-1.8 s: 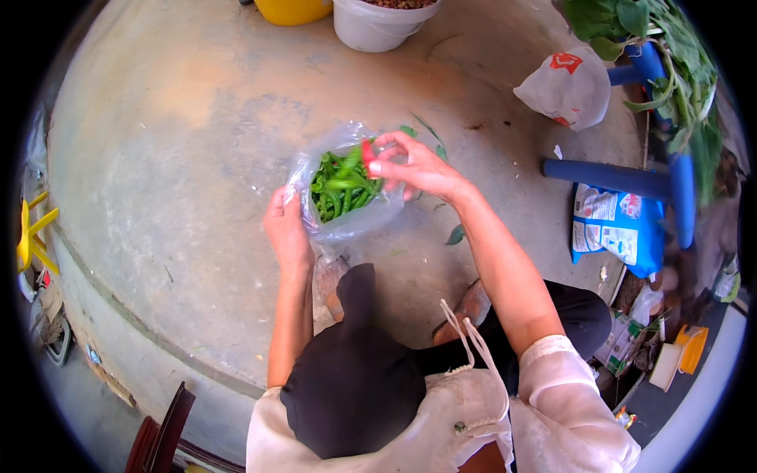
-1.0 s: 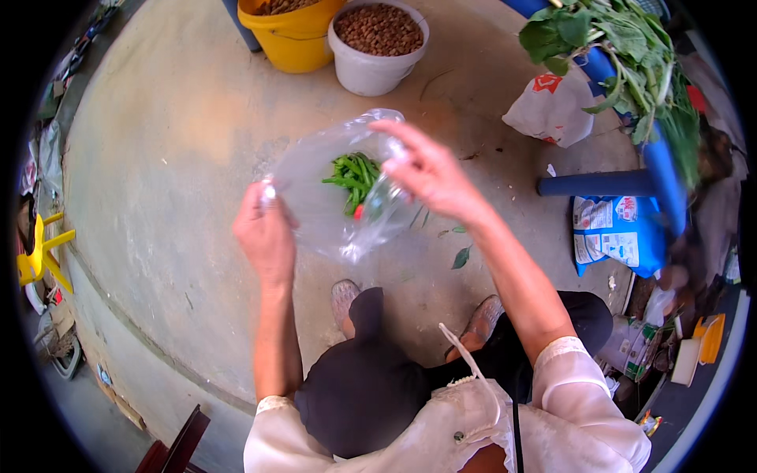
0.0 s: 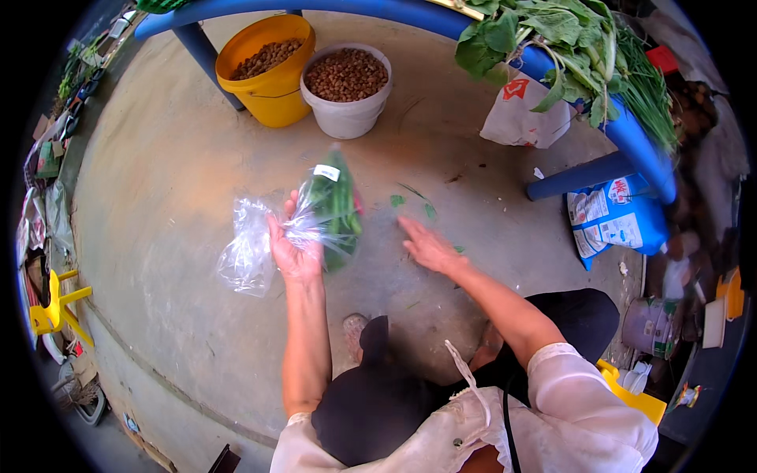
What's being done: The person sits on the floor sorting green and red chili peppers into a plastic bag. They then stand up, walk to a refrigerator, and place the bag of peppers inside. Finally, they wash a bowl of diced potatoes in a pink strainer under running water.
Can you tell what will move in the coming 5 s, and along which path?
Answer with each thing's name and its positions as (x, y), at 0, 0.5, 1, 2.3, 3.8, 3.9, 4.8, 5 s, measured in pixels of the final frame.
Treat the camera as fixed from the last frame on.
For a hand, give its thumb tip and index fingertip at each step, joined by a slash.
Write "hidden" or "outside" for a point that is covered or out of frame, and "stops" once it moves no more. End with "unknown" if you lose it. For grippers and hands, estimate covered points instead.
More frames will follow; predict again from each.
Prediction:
clear plastic bag of chili peppers: (310, 222) (333, 221) (349, 228) hidden (710, 160) (710, 163) (690, 151) (687, 157)
bunch of pale green long beans: (464, 7) (464, 7) (464, 7) (464, 7) (397, 3) (397, 1) (343, 14) outside
left hand: (263, 215)/(285, 204) (328, 223)/(340, 239) (296, 186)/(312, 231) unknown
right hand: (399, 243)/(395, 217) (398, 142)/(355, 154) (388, 188)/(363, 219) (629, 392)/(618, 343) (730, 177)/(734, 194) (729, 178)/(732, 194) (713, 167)/(713, 183) (708, 171)/(709, 186)

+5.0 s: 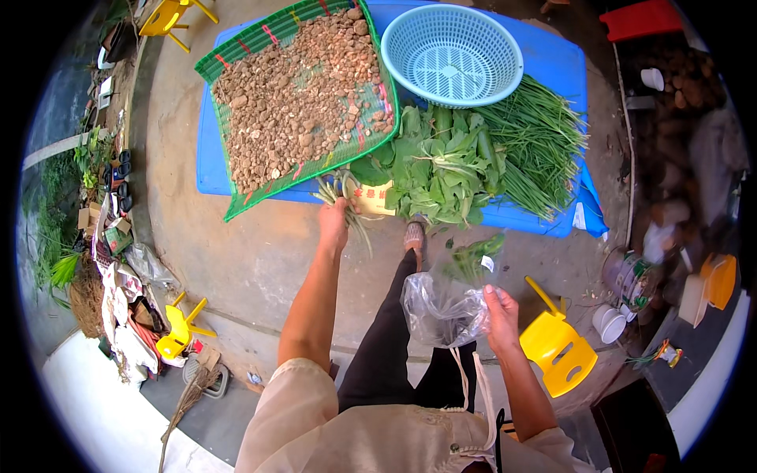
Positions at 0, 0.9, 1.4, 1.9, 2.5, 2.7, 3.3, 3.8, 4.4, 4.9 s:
clear plastic bag of chili peppers: (452, 292) (450, 292) (444, 293) (444, 291) (444, 290) (446, 290) (446, 288) (439, 295) (457, 312) (470, 332)
bunch of pale green long beans: (338, 199) (342, 184) (334, 183) (332, 187) (340, 187) (327, 197) (346, 197) (362, 193) (366, 194) (355, 210)
left hand: (347, 200)/(349, 198) (342, 184)/(345, 176) (331, 180)/(332, 166) (326, 183)/(326, 181) (335, 190)/(334, 185) (321, 202)/(322, 197) (350, 207)/(349, 196) (362, 194)/(367, 186) (354, 185)/(357, 181) (351, 191)/(349, 192)
right hand: (490, 289)/(483, 295) (484, 290)/(478, 297) (480, 291)/(473, 298) (477, 287)/(473, 297) (478, 285)/(474, 296) (480, 286)/(474, 293) (477, 284)/(474, 295) (472, 294)/(468, 305) (485, 314)/(481, 323) (495, 336)/(488, 342)

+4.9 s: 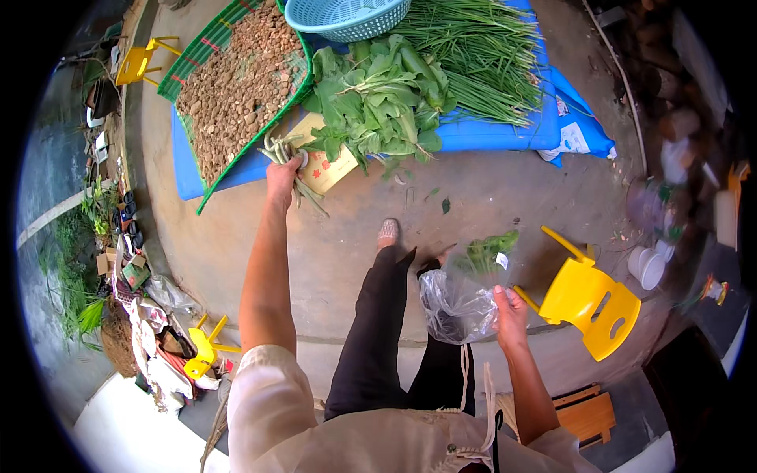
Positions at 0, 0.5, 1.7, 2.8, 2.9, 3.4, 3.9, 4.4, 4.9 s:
clear plastic bag of chili peppers: (466, 287) (446, 284) (433, 266) (468, 246) (469, 245) (473, 242) (486, 342) (513, 454) (548, 458)
bunch of pale green long beans: (287, 162) (279, 210) (294, 143) (385, 184) (383, 183) (403, 215) (419, 249) (549, 396) (607, 412)
left hand: (300, 157)/(300, 158) (281, 204)/(288, 195) (294, 153)/(291, 139) (392, 182)/(384, 188) (391, 181)/(380, 187) (413, 211)/(412, 209) (433, 228)/(433, 227) (580, 385)/(573, 386) (629, 405)/(630, 401)
right hand: (499, 287)/(493, 297) (483, 285)/(477, 295) (470, 271)/(465, 280) (497, 263)/(491, 270) unknown

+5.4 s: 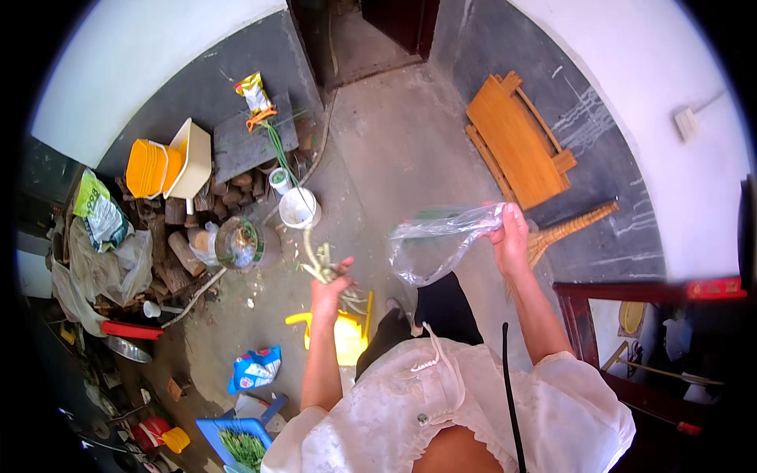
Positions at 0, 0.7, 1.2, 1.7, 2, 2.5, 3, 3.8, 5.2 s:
clear plastic bag of chili peppers: (440, 239) (403, 36) (401, 15) outside outside outside outside outside outside
bunch of pale green long beans: (328, 274) (371, 44) outside outside outside outside outside outside outside
left hand: (348, 276)/(343, 265) (394, 43)/(389, 40) outside outside outside outside outside outside outside
right hand: (511, 206)/(494, 209) (411, 22)/(409, 17) (389, 16)/(392, 14) outside outside outside outside outside outside

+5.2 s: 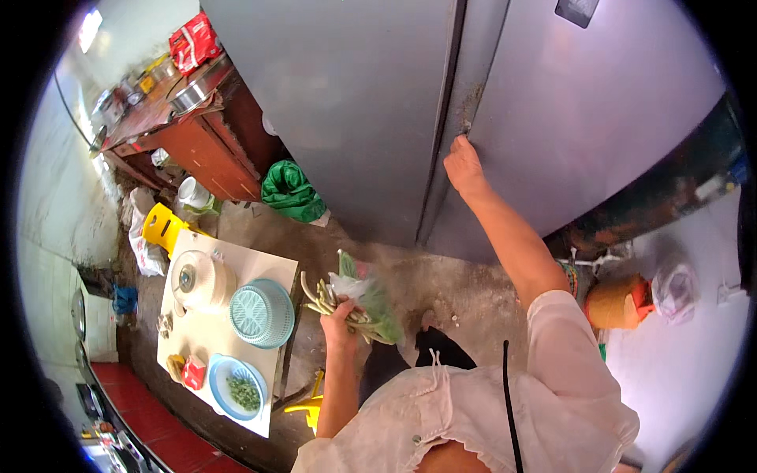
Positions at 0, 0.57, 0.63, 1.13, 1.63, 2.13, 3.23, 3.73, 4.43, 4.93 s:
clear plastic bag of chili peppers: (367, 302) (371, 282) (379, 281) (435, 280) (500, 234) (531, 171) (525, 153) hidden hidden hidden
bunch of pale green long beans: (331, 306) (344, 275) (352, 273) (418, 265) (480, 238) (519, 163) (515, 137) (530, 163) (522, 161) (517, 166)
grey refrigerator door: (568, 124) (609, 187) (621, 212) (644, 272) (627, 280) stops
left hand: (351, 304)/(346, 299) (361, 280)/(360, 275) (368, 279)/(367, 274) (434, 276)/(433, 272) (491, 233)/(490, 232) (523, 148)/(524, 149) (520, 125)/(517, 121) (522, 168)/(524, 158) (519, 155)/(519, 143) (527, 151)/(524, 141)
right hand: (458, 161)/(462, 157) (470, 309)/(475, 301) (481, 322)/(487, 311) (523, 355)/(538, 348) (487, 328)/(486, 320) (520, 235)/(518, 232) (531, 192)/(528, 192) (531, 178)/(531, 176) (533, 171)/(532, 171) (532, 160)/(531, 159)

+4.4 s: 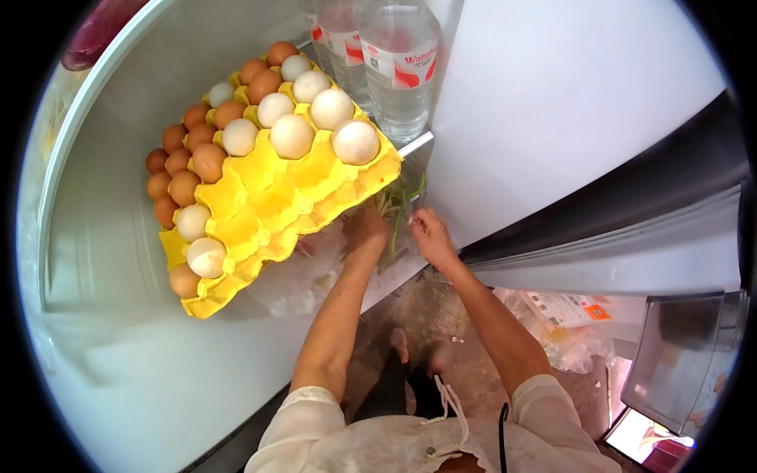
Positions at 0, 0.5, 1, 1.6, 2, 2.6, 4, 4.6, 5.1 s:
bunch of pale green long beans: (392, 219) (391, 229) (395, 224) (377, 232) (386, 223) (388, 220) hidden hidden hidden
left hand: (382, 217)/(367, 196) (385, 196)/(370, 181) (381, 168)/(363, 159) (376, 189)/(366, 184) (369, 200)/(368, 186) (373, 208)/(385, 188) (370, 208)/(364, 198) (369, 218)/(362, 206) (376, 183)/(363, 173)
right hand: (415, 222)/(414, 221) (403, 220)/(401, 217) (401, 221)/(396, 217) (381, 209)/(380, 211) (399, 203)/(397, 205) (413, 196)/(411, 193) (385, 207)/(382, 206) (385, 207)/(385, 206) (390, 223)/(385, 221)

